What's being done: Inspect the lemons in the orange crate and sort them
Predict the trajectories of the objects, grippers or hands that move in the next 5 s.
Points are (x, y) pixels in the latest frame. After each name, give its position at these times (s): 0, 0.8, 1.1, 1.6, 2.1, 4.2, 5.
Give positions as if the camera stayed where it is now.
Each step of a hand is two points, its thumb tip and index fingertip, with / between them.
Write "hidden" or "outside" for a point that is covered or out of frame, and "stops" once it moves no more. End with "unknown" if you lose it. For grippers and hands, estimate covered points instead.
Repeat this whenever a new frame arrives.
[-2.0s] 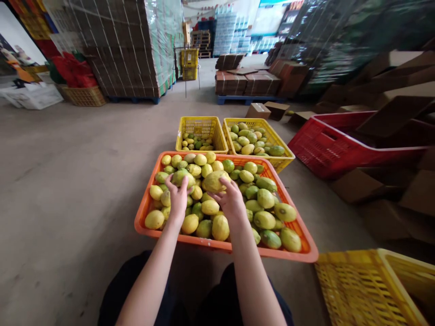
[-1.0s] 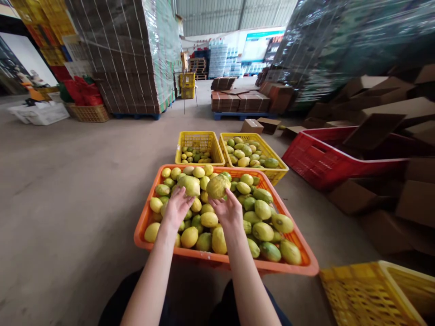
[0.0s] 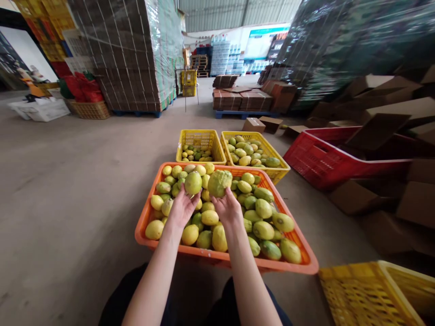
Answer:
left hand: (186, 184)/(192, 178) (182, 179)/(193, 182) (184, 178)/(192, 181) (196, 185)/(187, 181) (195, 185)/(193, 179) (115, 229)/(116, 231) (175, 195)/(175, 197)
right hand: (223, 186)/(223, 188) (229, 183)/(219, 182) (229, 182)/(219, 183) (213, 189)/(224, 183) (222, 188)/(225, 183) (247, 177)/(251, 176) (220, 208)/(227, 200)

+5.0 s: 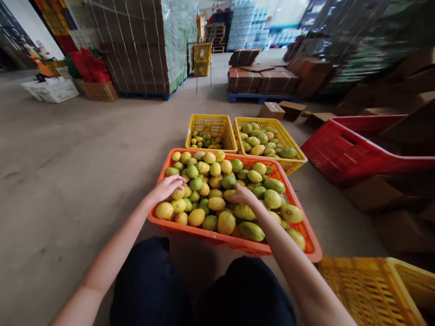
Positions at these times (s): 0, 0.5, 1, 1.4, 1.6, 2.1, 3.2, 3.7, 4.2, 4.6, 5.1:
large ridged yellow lemon: (230, 195) (208, 183) (166, 173) (161, 173) (163, 174) (140, 171) (198, 184) (193, 185) (193, 178) (191, 179) (194, 182)
small yellow lemon: (178, 192) (178, 192) (178, 192) (178, 192) (178, 192) (178, 192) (214, 186) (211, 185) (209, 186) (207, 186) (209, 178)
left hand: (185, 181)/(185, 183) (204, 174)/(217, 183) (159, 159)/(172, 157) (152, 162)/(164, 158) (154, 162)/(165, 160) (129, 161)/(141, 157) (193, 170)/(195, 175) (188, 171)/(191, 177) (187, 165)/(192, 169) (183, 170)/(191, 170) (188, 170)/(197, 165)
right hand: (228, 196)/(236, 189) (213, 194)/(210, 171) (208, 198)/(204, 189) (189, 212)/(186, 206) (186, 214)/(182, 205) (179, 189)/(179, 186) (202, 190)/(208, 178) (202, 190)/(205, 178) (201, 180)/(207, 180) (202, 176)/(202, 180) (202, 177)/(211, 167)

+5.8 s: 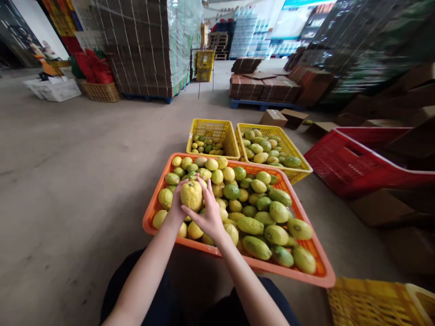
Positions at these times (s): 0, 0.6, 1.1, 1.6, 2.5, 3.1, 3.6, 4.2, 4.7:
large ridged yellow lemon: (192, 196) (226, 181) (222, 186) (219, 190) (224, 184) (222, 180) (226, 181) (233, 183) (236, 181)
small yellow lemon: (199, 182) (188, 177) (197, 182) (194, 185) (190, 179) (196, 178) (197, 175) (205, 175) (203, 175)
left hand: (187, 176)/(197, 175) (195, 176)/(188, 170) (209, 189)/(200, 176) (191, 172)/(193, 176) (199, 178)/(183, 173) (202, 179)/(191, 171) (190, 172)/(195, 172) (199, 177)/(202, 174) (199, 175)/(204, 171)
right hand: (182, 206)/(191, 181) (212, 187)/(231, 173) (212, 188)/(226, 178) (217, 180)/(221, 179) (210, 184)/(232, 179) (209, 186)/(229, 177) (233, 177)/(230, 176) (243, 180)/(233, 176) (239, 174)/(236, 173)

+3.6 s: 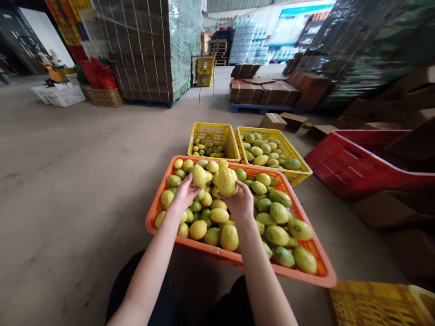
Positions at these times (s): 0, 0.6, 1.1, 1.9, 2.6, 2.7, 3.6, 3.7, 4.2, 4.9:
large ridged yellow lemon: (227, 182) (233, 184) (236, 182) (235, 183) (234, 180) (235, 180) (227, 179) (229, 182) (232, 185) (229, 182)
small yellow lemon: (198, 177) (206, 177) (205, 176) (207, 179) (203, 177) (203, 177) (204, 179) (205, 179) (201, 180) (195, 177)
left hand: (192, 174)/(196, 173) (200, 178)/(203, 175) (200, 176)/(205, 172) (199, 176)/(206, 172) (201, 177)/(200, 172) (200, 176)/(202, 174) (200, 176)/(204, 173) (198, 174)/(206, 175) (194, 175)/(205, 176) (199, 176)/(194, 171)
right hand: (234, 178)/(231, 178) (243, 181)/(234, 177) (239, 175)/(236, 174) (244, 174)/(239, 174) (244, 174)/(236, 173) (239, 174)/(235, 173) (238, 173)/(231, 171) (237, 172)/(229, 172) (238, 177)/(223, 176) (233, 176)/(231, 176)

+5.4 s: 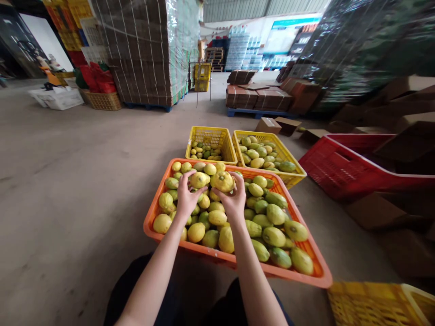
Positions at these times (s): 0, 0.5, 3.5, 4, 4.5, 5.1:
green lemon: hidden hidden (198, 195) (197, 193) (204, 193) (159, 187)
left hand: (206, 184)/(195, 173) (201, 179)/(196, 170) (160, 195)/(163, 196) (176, 177)/(179, 180) (180, 182)/(183, 184) (157, 181)/(160, 176)
right hand: (213, 188)/(227, 174) (222, 181)/(228, 178) (259, 195)/(256, 196) (194, 203)/(200, 194) (199, 199)/(205, 188) (187, 196)/(186, 182)

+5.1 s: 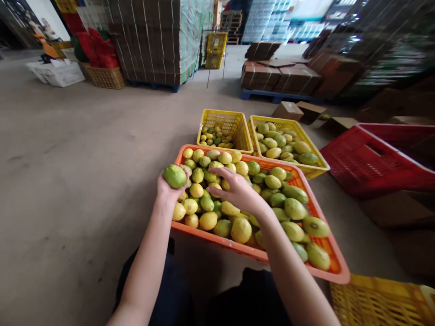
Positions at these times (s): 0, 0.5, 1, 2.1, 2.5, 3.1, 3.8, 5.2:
green lemon: (175, 177) (151, 174) (145, 175) (162, 172) (210, 180) (219, 188) (206, 183) (209, 177)
smooth pale yellow lemon: hidden hidden hidden (200, 155) (236, 193) (246, 179) (226, 176) (226, 182)
left hand: (170, 169)/(174, 165) (142, 169)/(148, 163) (137, 171)/(142, 164) (155, 167)/(160, 160) (198, 167)/(209, 167) (208, 168)/(214, 173) (195, 165)/(201, 168) (200, 168)/(205, 163)
right hand: (205, 188)/(203, 172) (204, 213)/(198, 202) (194, 193)/(189, 187) (204, 149)/(200, 151) (239, 173)/(233, 180) (254, 168)/(245, 170) (219, 185)/(224, 168) (224, 169)/(221, 184)

